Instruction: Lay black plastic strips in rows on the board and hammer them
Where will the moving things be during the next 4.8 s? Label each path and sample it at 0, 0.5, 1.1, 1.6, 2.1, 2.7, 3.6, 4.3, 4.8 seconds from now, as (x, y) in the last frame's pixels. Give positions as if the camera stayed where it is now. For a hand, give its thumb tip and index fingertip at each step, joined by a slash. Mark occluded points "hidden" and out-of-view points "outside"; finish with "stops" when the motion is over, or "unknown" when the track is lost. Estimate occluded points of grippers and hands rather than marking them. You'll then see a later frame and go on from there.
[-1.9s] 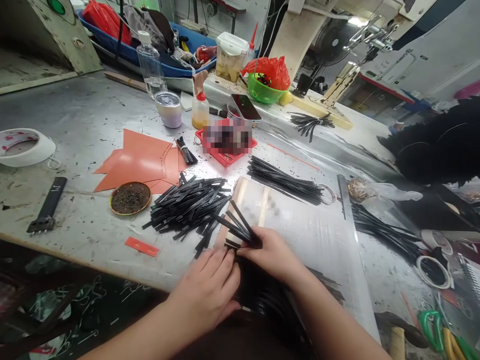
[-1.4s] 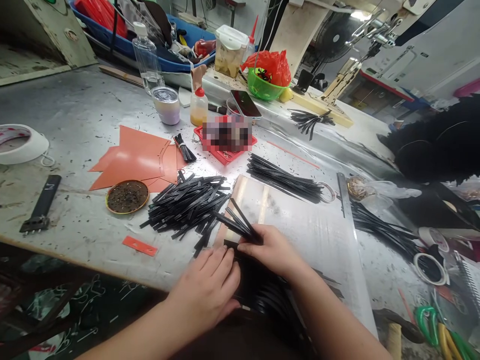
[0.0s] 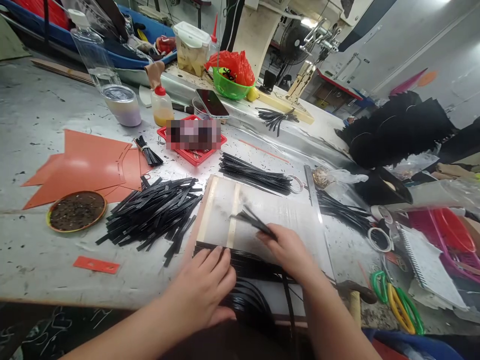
bunch of black plastic strips: (259, 223) (224, 227) (228, 233) (231, 231) (224, 232) stops
left hand: (234, 314)/(230, 270) (222, 310)/(216, 270) (214, 303)/(209, 269) (214, 300)/(210, 269) (213, 301)/(209, 270) (213, 300)/(209, 269) (216, 299)/(211, 269) (215, 299)/(209, 270) (216, 308)/(210, 269)
right hand: (256, 233)/(261, 242) (219, 243)/(220, 244) (223, 250)/(225, 241) (225, 243)/(221, 241) (224, 244)/(226, 248) (221, 246)/(216, 246) (217, 242)/(221, 250) (217, 240)/(221, 250) (222, 241)/(219, 246)

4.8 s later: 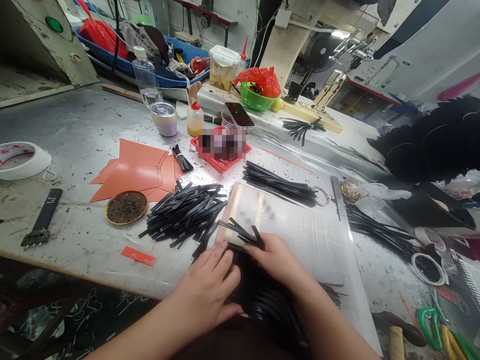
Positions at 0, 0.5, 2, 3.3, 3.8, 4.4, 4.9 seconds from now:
bunch of black plastic strips: (249, 237) (267, 242) (249, 233) (266, 238) (287, 233) (246, 223) (241, 225)
left hand: (240, 310)/(235, 271) (245, 302)/(240, 266) (243, 305)/(236, 268) (243, 304)/(237, 265) (260, 307)/(256, 265) (245, 298)/(237, 261) (245, 298)/(237, 261)
right hand: (247, 245)/(244, 250) (265, 250)/(264, 253) (248, 251)/(250, 246) (266, 246)/(270, 253) (295, 239)/(297, 247) (240, 238)/(239, 236) (236, 237)/(234, 233)

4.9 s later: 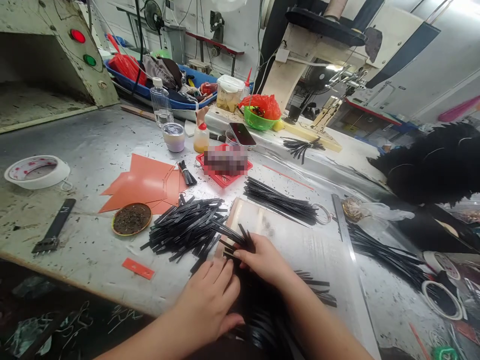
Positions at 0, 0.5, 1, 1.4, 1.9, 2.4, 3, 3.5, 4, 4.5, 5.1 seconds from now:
bunch of black plastic strips: (241, 241) (239, 241) (258, 245) (264, 250) (262, 235) (246, 238) (263, 245) (269, 247) (258, 236) (249, 238) (246, 233)
left hand: (243, 320)/(236, 278) (244, 317)/(237, 277) (245, 318)/(238, 277) (248, 313)/(241, 274) (258, 325)/(252, 281) (243, 308)/(235, 273) (245, 311)/(238, 271) (260, 319)/(256, 274) (256, 317)/(251, 274) (245, 300)/(238, 265) (245, 302)/(239, 264)
right hand: (236, 254)/(234, 249) (235, 253)/(237, 252) (255, 255)/(255, 253) (264, 262)/(265, 261) (264, 243)/(268, 251) (244, 248)/(246, 251) (264, 255)/(267, 259) (275, 254)/(281, 262) (262, 242)/(263, 245) (250, 246)/(251, 251) (246, 241)/(250, 248)

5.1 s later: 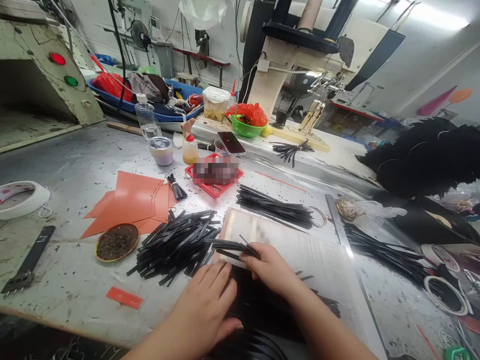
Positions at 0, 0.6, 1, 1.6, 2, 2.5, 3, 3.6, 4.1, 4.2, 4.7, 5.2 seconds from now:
bunch of black plastic strips: (240, 248) (242, 252) (243, 252) (257, 253) (263, 251) (238, 242) (233, 243) (229, 243) (260, 248) (260, 248) (265, 242) (235, 236)
left hand: (243, 326)/(235, 283) (242, 325)/(234, 283) (243, 324)/(235, 284) (248, 318)/(241, 278) (259, 334)/(255, 284) (241, 319)/(237, 276) (243, 322)/(236, 278) (243, 323)/(235, 279) (245, 321)/(236, 278) (246, 314)/(237, 275) (261, 327)/(252, 281) (244, 316)/(239, 278)
right hand: (241, 257)/(245, 264) (242, 259)/(247, 266) (243, 260)/(247, 267) (258, 265)/(264, 270) (269, 257)/(270, 258) (240, 252)/(239, 254) (228, 254)/(227, 254) (229, 252)/(229, 259) (264, 261)/(264, 264) (263, 261)/(264, 264) (276, 251)/(281, 262) (236, 250)/(234, 247)

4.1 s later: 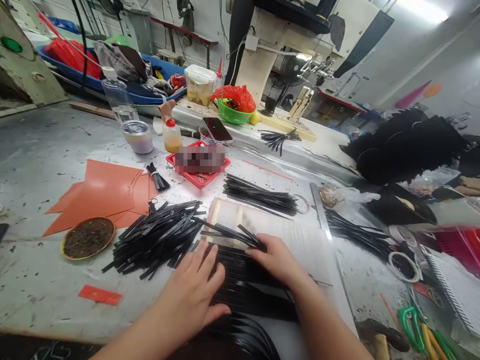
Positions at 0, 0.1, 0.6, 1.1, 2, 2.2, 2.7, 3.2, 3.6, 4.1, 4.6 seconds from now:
bunch of black plastic strips: (245, 238) (245, 238) (249, 232) (219, 227) (215, 224) (217, 229) (219, 230) (242, 234) (244, 236) (249, 254) (174, 286)
left hand: (229, 308)/(221, 269) (230, 302)/(221, 265) (244, 312)/(236, 270) (228, 304)/(223, 268) (223, 291)/(217, 259) (223, 293)/(217, 258) (223, 292)/(218, 258) (225, 290)/(220, 258) (245, 299)/(241, 261) (242, 279)/(234, 235) (171, 250)/(162, 234)
right hand: (248, 250)/(249, 252) (248, 250)/(249, 252) (260, 240)/(265, 250) (220, 241)/(218, 238) (213, 234)/(211, 236) (215, 240)/(214, 242) (220, 241)/(219, 245) (247, 246)/(253, 250) (251, 244)/(257, 251) (270, 266)/(277, 279) (281, 239)/(275, 246)

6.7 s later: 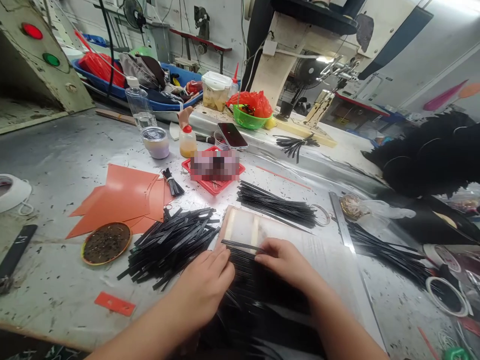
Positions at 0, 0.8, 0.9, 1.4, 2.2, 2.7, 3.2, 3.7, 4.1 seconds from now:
bunch of black plastic strips: hidden hidden hidden hidden hidden hidden hidden (243, 275) (254, 302)
single black plastic strip: (245, 246) (271, 231) (265, 232) (241, 245) (243, 247) (245, 249) (254, 250) (292, 261) (292, 261)
single black plastic strip: hidden hidden hidden hidden hidden hidden hidden (260, 256) (325, 221)
left hand: (216, 276)/(231, 270) (242, 276)/(254, 269) (242, 277)/(254, 269) (223, 282)/(236, 270) (225, 282)/(237, 269) (224, 276)/(235, 272) (227, 273)/(237, 268) (251, 264)/(258, 276) (242, 279)/(255, 270)
right hand: (256, 257)/(257, 258) (283, 244)/(278, 244) (274, 244)/(271, 240) (250, 244)/(253, 254) (252, 245)/(255, 254) (251, 245)/(256, 255) (260, 248)/(267, 257) (252, 273)/(241, 245) (316, 229)/(304, 232)

